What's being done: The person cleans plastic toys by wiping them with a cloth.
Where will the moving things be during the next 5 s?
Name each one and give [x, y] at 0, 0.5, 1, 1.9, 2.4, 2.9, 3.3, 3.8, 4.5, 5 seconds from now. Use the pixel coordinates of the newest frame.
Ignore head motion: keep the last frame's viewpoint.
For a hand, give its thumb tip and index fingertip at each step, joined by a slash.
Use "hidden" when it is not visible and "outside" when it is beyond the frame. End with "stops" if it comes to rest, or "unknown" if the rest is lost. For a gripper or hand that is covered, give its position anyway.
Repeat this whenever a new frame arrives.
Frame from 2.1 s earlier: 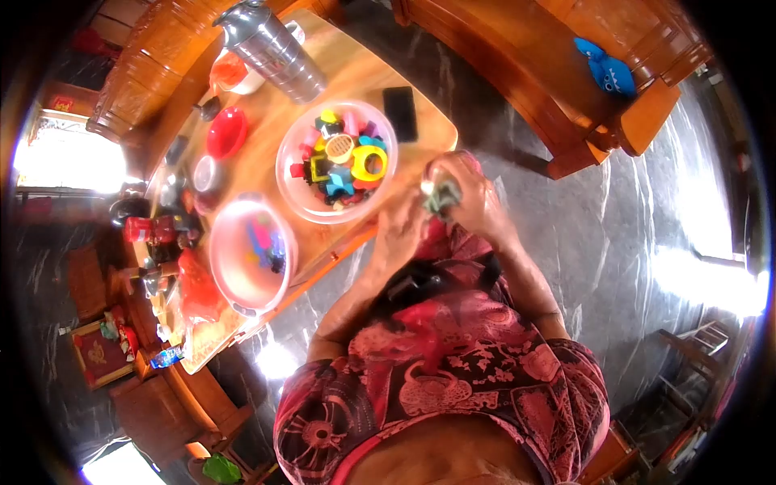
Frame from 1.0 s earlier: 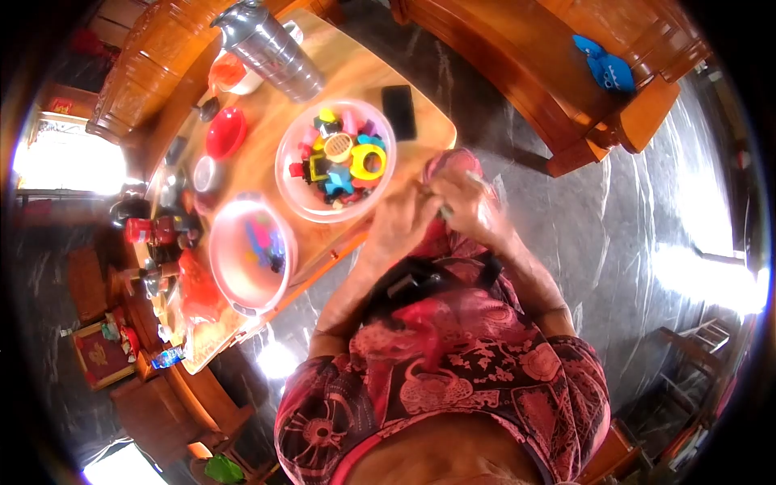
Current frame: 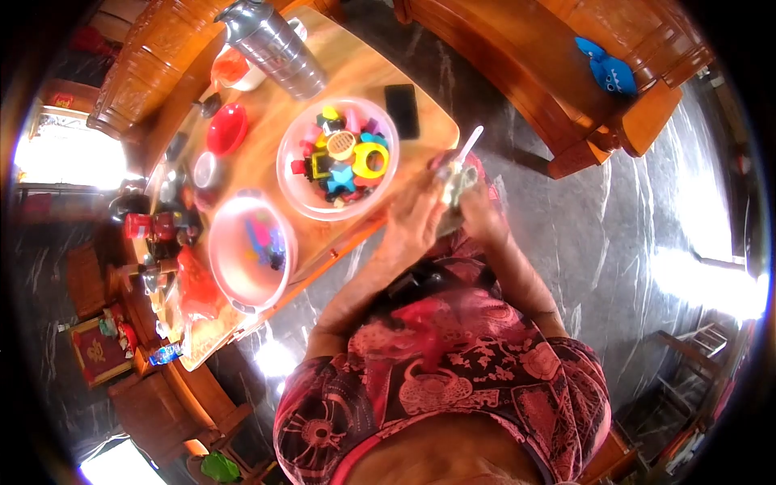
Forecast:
pale green cloth: [460, 190] [472, 183] [490, 180] [466, 196] [458, 198] [471, 191] [481, 184] [482, 196] [492, 195] [483, 194]
cream hand-shaped clapper toy with lilac handle: [456, 170] [458, 178] [476, 170] [445, 186] [437, 181] [444, 190] [448, 194] [448, 199] [465, 223] [461, 193]
left hand: [442, 199]/[441, 178] [445, 199]/[448, 179] [454, 201]/[458, 176] [444, 205]/[443, 192] [437, 201]/[430, 189] [447, 208]/[440, 189] [448, 210]/[445, 193] [442, 205]/[454, 204] [460, 230]/[465, 225] [441, 216]/[448, 205]
right hand: [448, 184]/[444, 172] [452, 184]/[465, 166] [467, 173]/[468, 160] [455, 193]/[462, 177] [449, 189]/[459, 152] [460, 192]/[462, 162] [478, 174]/[473, 162] [471, 195]/[465, 171] [496, 182]/[483, 168] [476, 188]/[468, 172]

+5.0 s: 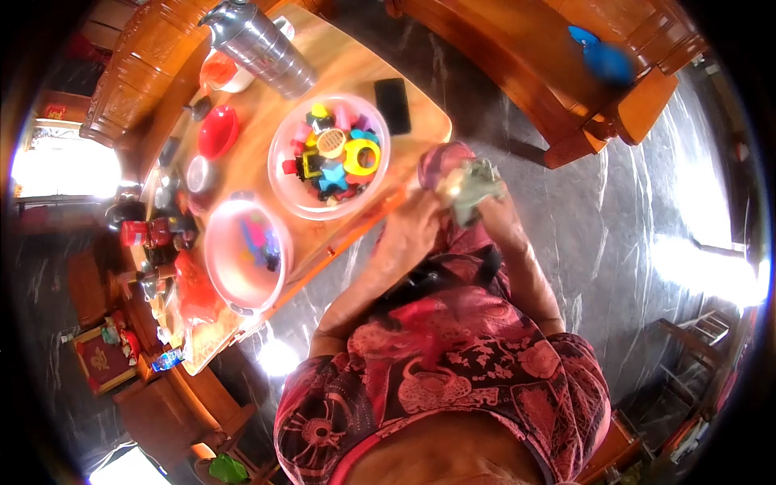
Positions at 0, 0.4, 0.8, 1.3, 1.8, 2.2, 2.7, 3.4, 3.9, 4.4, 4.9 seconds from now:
pale green cloth: [475, 188] [470, 183] [478, 182] [454, 194] [461, 194] [465, 198] [468, 187] [458, 205] [460, 198] [462, 192] [459, 204]
cream hand-shaped clapper toy with lilac handle: [452, 188] [442, 203] [453, 198] [437, 182] [432, 195] [436, 195] [444, 200] [430, 186] [441, 184] [435, 194] [433, 194]
left hand: [433, 212]/[440, 201] [432, 217]/[440, 205] [442, 212]/[438, 208] [433, 214]/[441, 198] [437, 214]/[433, 210] [436, 215]/[438, 210] [444, 215]/[444, 210] [422, 194]/[431, 199] stops
right hand: [467, 182]/[459, 166] [466, 176]/[460, 172] [478, 163]/[469, 162] [434, 199]/[446, 163] [447, 194]/[450, 172] [447, 201]/[451, 174] [449, 186]/[455, 177] [441, 204]/[449, 165] [439, 199]/[455, 164] [446, 186]/[451, 155] [445, 206]/[453, 167]

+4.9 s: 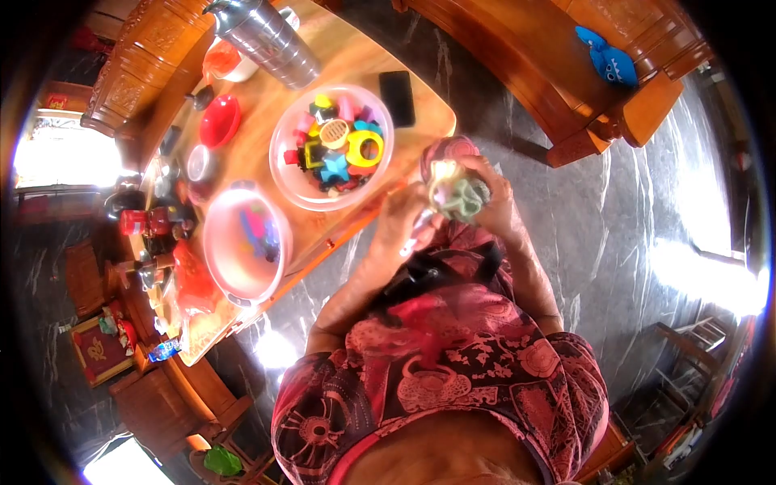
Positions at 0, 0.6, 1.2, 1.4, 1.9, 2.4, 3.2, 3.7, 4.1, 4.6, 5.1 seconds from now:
pale green cloth: [463, 198] [475, 189] [466, 192] [466, 185] [457, 193] [469, 184] [472, 189] [480, 192] [473, 191] [488, 180] [443, 183]
cream hand-shaped clapper toy with lilac handle: [438, 187] [448, 201] [449, 188] [446, 195] [441, 184] [446, 195] [444, 190] [450, 195] [441, 194] [441, 193] [417, 182]
left hand: [425, 188]/[435, 199] [434, 194]/[445, 205] [437, 207]/[441, 210] [440, 213]/[442, 211] [435, 213]/[434, 209] [443, 212]/[437, 212] stops
right hand: [449, 199]/[459, 159] [456, 195]/[464, 169] [445, 198]/[460, 163] [456, 182]/[462, 161] [436, 202]/[452, 159] [455, 178]/[460, 171] [457, 181]/[458, 166] [470, 179]/[464, 162] [452, 191]/[460, 171] [492, 160]/[480, 157] [430, 191]/[444, 146]

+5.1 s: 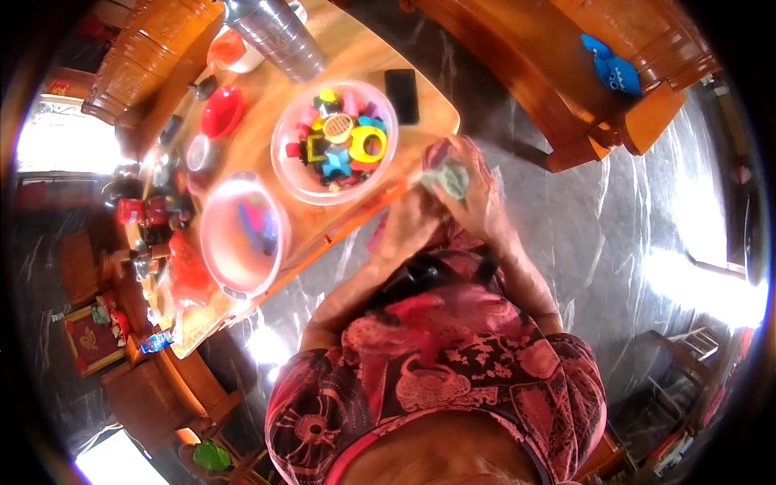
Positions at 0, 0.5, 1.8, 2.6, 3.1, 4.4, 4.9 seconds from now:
pale green cloth: [449, 179] [465, 166] [461, 175] [444, 192] [476, 159] [471, 167] [460, 170]
cream hand-shaped clapper toy with lilac handle: [422, 178] [439, 178] hidden hidden [449, 185] [361, 164] [244, 219]
left hand: [446, 207]/[450, 190] [445, 209]/[445, 193] [445, 200]/[446, 187] [452, 207]/[447, 183] [450, 206]/[449, 192] [368, 179]/[367, 183] [257, 221]/[259, 228]
right hand: [436, 187]/[451, 143] [461, 151]/[467, 144] [454, 170]/[461, 152] [446, 207]/[440, 159] [472, 153]/[475, 146] [493, 144]/[460, 138] [485, 151]/[454, 142]

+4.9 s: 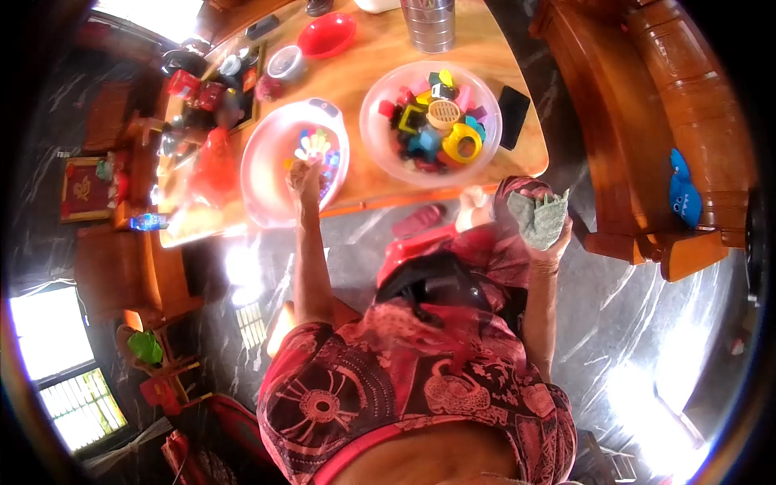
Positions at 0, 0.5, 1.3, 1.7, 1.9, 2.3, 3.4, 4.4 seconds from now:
yellow ring toy with teal and red parts: [461, 143] [461, 143] [461, 143] [467, 140] [455, 139] [480, 192] [518, 226] [520, 235]
left hand: [321, 158]/[318, 165] [315, 161]/[316, 167] [455, 148]/[450, 134] [478, 152]/[458, 136] [460, 143]/[446, 130] [489, 196]/[488, 180] [520, 250]/[527, 216] [517, 257]/[525, 232]
right hand: [569, 215]/[548, 191] [555, 218]/[539, 194] [543, 222]/[534, 189] [538, 219]/[534, 192] [536, 220]/[536, 196] [539, 213]/[545, 187] [553, 208]/[543, 197] [580, 197]/[550, 196]

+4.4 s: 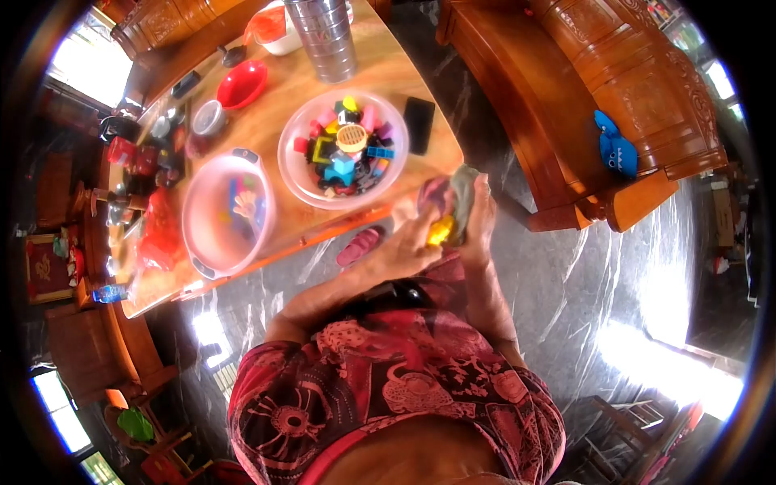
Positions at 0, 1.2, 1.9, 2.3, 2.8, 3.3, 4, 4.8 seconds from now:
pale green cloth: [461, 201] [453, 220] [454, 210] [447, 238] [445, 236] [440, 245] [456, 241] [447, 244]
yellow ring toy with teal and red parts: [440, 229] [432, 220] [425, 213] [432, 221] [428, 213] [431, 207] [435, 216] [432, 215]
left hand: [437, 248]/[437, 224] [437, 240]/[439, 206] [426, 233]/[429, 205] [436, 239]/[439, 213] [430, 232]/[433, 208] [431, 221]/[428, 203] [436, 233]/[436, 211] [437, 230]/[439, 202]
right hand: [483, 176]/[455, 185] [471, 192]/[456, 186] [439, 225]/[462, 182] [466, 201]/[461, 195] [465, 197]/[459, 189] [461, 212]/[464, 194] [467, 226]/[470, 197] [466, 205]/[463, 195]

